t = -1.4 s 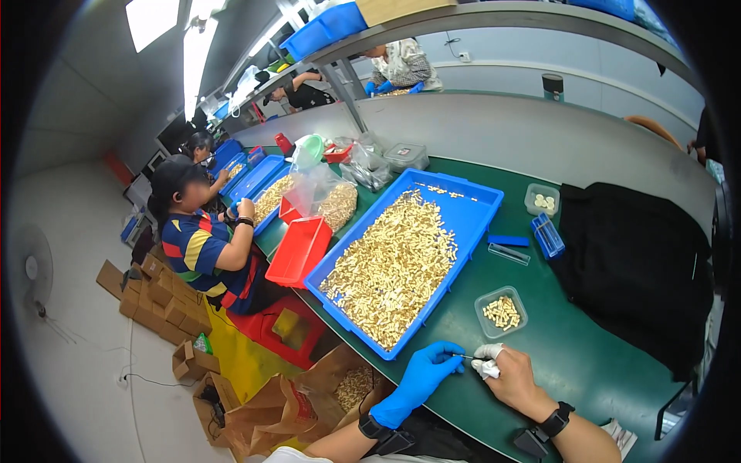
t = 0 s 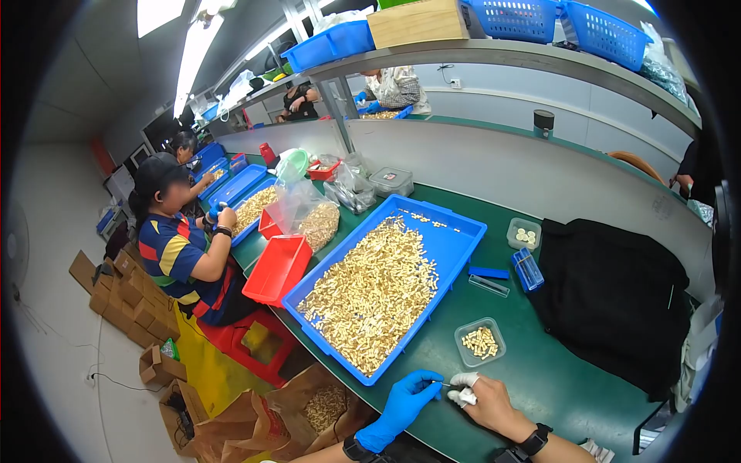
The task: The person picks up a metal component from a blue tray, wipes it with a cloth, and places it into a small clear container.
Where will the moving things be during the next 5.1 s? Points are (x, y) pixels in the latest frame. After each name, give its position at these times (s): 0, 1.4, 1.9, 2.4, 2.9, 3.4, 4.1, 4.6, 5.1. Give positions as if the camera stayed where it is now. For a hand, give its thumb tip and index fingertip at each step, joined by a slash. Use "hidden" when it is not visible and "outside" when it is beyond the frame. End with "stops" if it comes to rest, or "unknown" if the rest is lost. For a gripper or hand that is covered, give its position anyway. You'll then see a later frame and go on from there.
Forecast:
white cloth: (465, 397) (460, 398) (461, 399) (472, 383) (471, 379) (471, 390) (466, 392) (470, 392) (464, 398)
thin metal pin tool: (449, 385) (444, 393) (442, 392) (452, 379) (460, 365) (449, 382) (445, 381) (446, 380) (445, 388)
small brass component: (435, 382) (435, 389) (435, 388) (445, 373) (455, 357) (436, 377) (437, 379) (426, 378) (431, 386)
left hand: (437, 387)/(440, 380) (407, 370)/(442, 357) (438, 392)/(451, 376) (425, 380)/(440, 361) (425, 376)/(441, 357) (431, 380)/(437, 372) (429, 379)/(433, 374) (424, 380)/(426, 377) (429, 388)/(431, 382)
right hand: (455, 393)/(456, 383) (456, 397)/(449, 393) (450, 399)/(444, 402) (464, 395)/(457, 386) (463, 389)/(456, 384) (456, 388)/(456, 383) (448, 394)/(452, 385) (452, 390)/(454, 380) (449, 396)/(450, 385)

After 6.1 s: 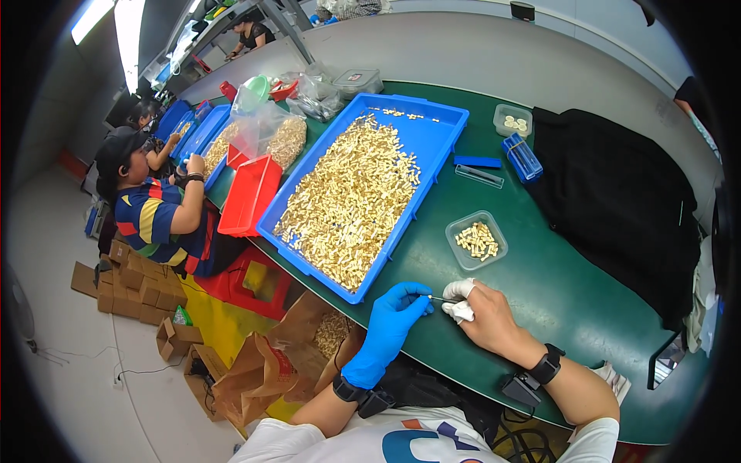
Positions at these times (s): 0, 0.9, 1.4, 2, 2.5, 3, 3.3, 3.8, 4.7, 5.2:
white cloth: (461, 311) (472, 291) (467, 298) (487, 274) (485, 272) (481, 277) (473, 286) (460, 299) (461, 309) (465, 304)
thin metal pin tool: (443, 300) (452, 282) (451, 291) hidden hidden hidden hidden (446, 290) (443, 299) (448, 303)
small brass component: (430, 296) (443, 274) (443, 285) hidden hidden hidden hidden hidden hidden hidden
small brass component: hidden hidden hidden hidden hidden hidden hidden (333, 251) (430, 297) (439, 300)
left hand: (426, 300)/(428, 293) (385, 288)/(423, 265) (408, 292)/(433, 268) (426, 280)/(437, 258) (421, 271)/(437, 250) (418, 268)/(434, 246) (409, 265)/(405, 243) (342, 252)/(340, 241) (426, 300)/(429, 292) (435, 304)/(438, 296)
right hand: (449, 308)/(452, 294) (463, 299)/(453, 290) (455, 300)/(450, 308) (472, 291)/(468, 283) (482, 278)/(482, 272) (471, 285)/(476, 283) (468, 290)/(476, 288) (453, 302)/(457, 296) (452, 310)/(452, 297) (453, 309)/(455, 299)

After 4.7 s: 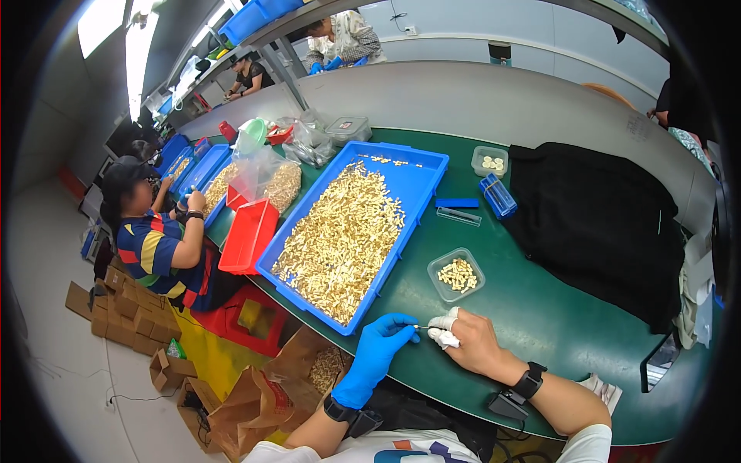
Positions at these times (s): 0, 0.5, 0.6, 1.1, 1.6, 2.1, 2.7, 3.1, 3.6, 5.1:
white cloth: (445, 336) (448, 331) (450, 337) (452, 335) (452, 336) (454, 333) (456, 339) (466, 317) (456, 320) (450, 328)
thin metal pin tool: (427, 328) (432, 331) (431, 327) (431, 326) (431, 327) (433, 326) (436, 331) (448, 305) (440, 309) (432, 317)
small brass component: (416, 326) (424, 329) (424, 327) (421, 325) (420, 325) (423, 325) (425, 329) (441, 299) (433, 303) (421, 311)
left hand: (412, 330)/(415, 322) (421, 333)/(423, 325) (420, 330)/(423, 323) (418, 327)/(421, 321) (416, 327)/(419, 322) (417, 326)/(421, 321) (421, 329)/(425, 314) (380, 315)/(416, 295) (389, 318)/(418, 297) (409, 322)/(419, 304)

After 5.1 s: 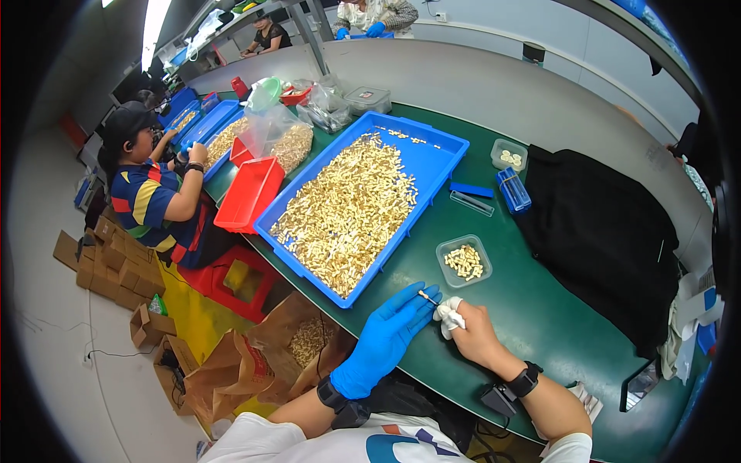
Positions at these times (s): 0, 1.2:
small brass component: (423, 294) (420, 311)
left hand: (412, 304)/(423, 287) (414, 313)/(418, 307)

